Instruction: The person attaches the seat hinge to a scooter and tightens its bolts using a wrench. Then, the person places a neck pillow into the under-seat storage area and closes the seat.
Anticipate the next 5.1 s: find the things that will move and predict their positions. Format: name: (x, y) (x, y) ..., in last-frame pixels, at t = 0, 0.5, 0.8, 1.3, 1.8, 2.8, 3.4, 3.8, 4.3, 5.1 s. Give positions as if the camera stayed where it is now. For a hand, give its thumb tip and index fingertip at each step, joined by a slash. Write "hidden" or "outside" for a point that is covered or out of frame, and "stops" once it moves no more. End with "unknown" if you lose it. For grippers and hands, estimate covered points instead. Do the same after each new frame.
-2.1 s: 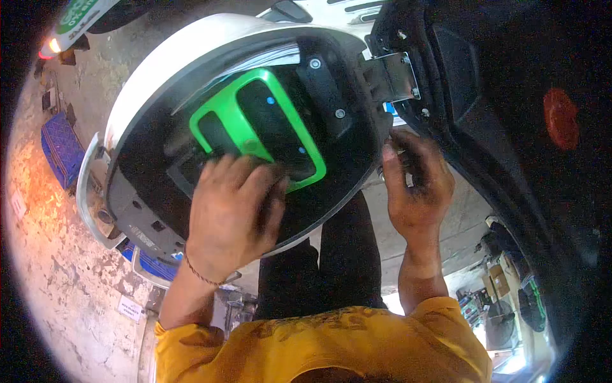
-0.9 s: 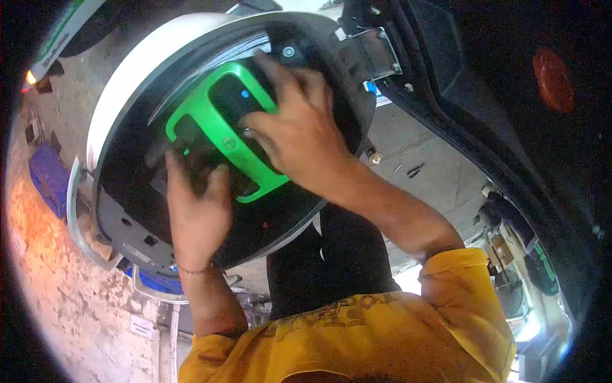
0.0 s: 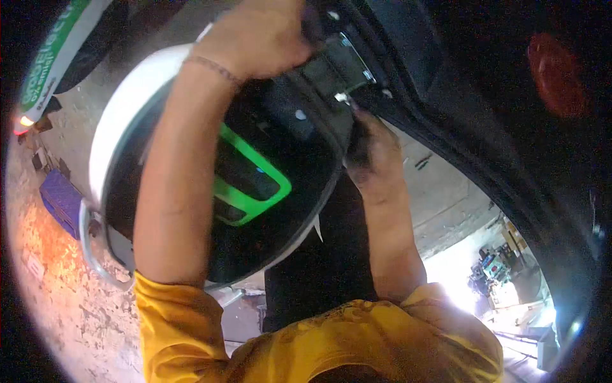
left hand: (319, 39)/(307, 28) (301, 36)/(294, 33) (311, 37)/(297, 35) (315, 43)/(298, 27) (317, 46)/(296, 26) (329, 47)/(318, 31) (316, 47)/(310, 31) (317, 43)/(305, 22) stops
right hand: (355, 112)/(344, 104) (359, 92)/(342, 85) (358, 94)/(341, 89) (364, 96)/(343, 89) (359, 97)/(343, 88) (359, 94)/(342, 96) (359, 96)/(340, 94) (355, 98)/(346, 94) (354, 97)/(344, 90) (366, 94)/(355, 90)

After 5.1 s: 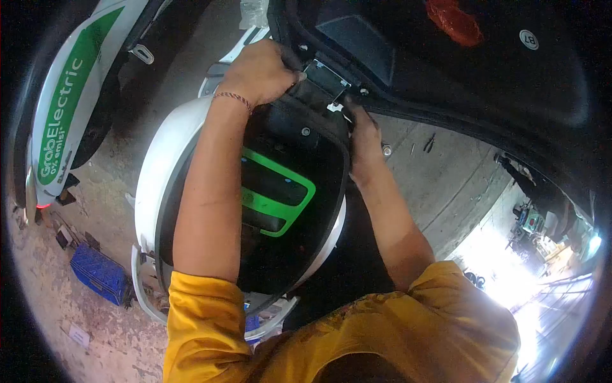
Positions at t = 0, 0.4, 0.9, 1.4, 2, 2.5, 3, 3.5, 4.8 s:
left hand: (300, 76)/(285, 61) (297, 74)/(285, 62) (301, 72)/(289, 61) (300, 73)/(286, 62) (299, 71)/(286, 62) (299, 74)/(285, 64) (301, 74)/(287, 66) (302, 72)/(289, 64) (282, 72)/(279, 67)
right hand: (348, 99)/(340, 99) (347, 97)/(336, 97) (344, 104)/(339, 107) (344, 101)/(339, 103) (343, 102)/(339, 101) (346, 102)/(339, 108) (341, 103)/(339, 106) (346, 106)/(337, 105) (336, 99)/(320, 98)

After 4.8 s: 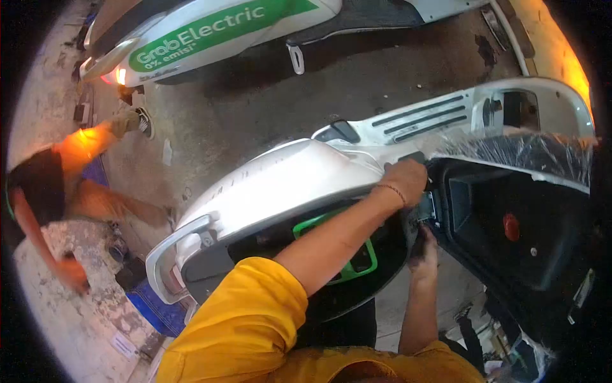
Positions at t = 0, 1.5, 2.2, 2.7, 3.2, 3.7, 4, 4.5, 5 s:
long screwdriver with green and black handle: hidden hidden hidden hidden (514, 114) (514, 114) (514, 114) (514, 114) (532, 171)
left hand: (413, 188)/(410, 181) (413, 185)/(412, 178) (424, 203)/(418, 183) (410, 165)/(408, 148) (397, 183)/(397, 166) (396, 258)/(389, 253) (427, 275)/(420, 273) (495, 297)/(490, 301) (453, 317)/(446, 319)
right hand: (420, 219)/(410, 211) (422, 222)/(413, 217) (423, 224)/(414, 219) (365, 323)/(366, 323) (405, 326)/(406, 326) (485, 290)/(485, 291) (508, 258)/(508, 259) (522, 126)/(524, 124) (534, 187)/(530, 188)

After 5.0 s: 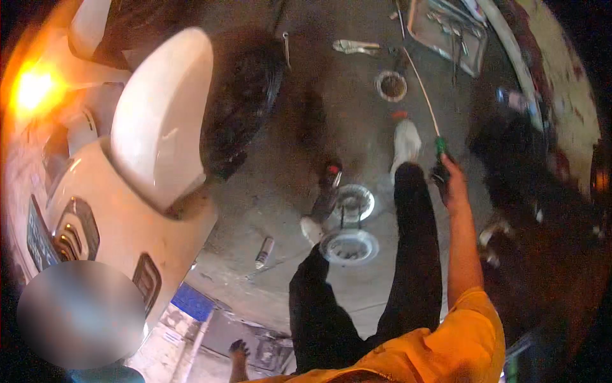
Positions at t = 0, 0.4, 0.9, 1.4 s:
long screwdriver with green and black handle: (429, 108) (395, 258) (327, 315) (240, 332)
left hand: (242, 339)/(243, 337) (234, 310)/(235, 307) (224, 296)/(224, 292) (225, 346)/(226, 345)
right hand: (445, 151)/(438, 152) (385, 298)/(386, 289) (320, 344)/(321, 334) (253, 353)/(257, 348)

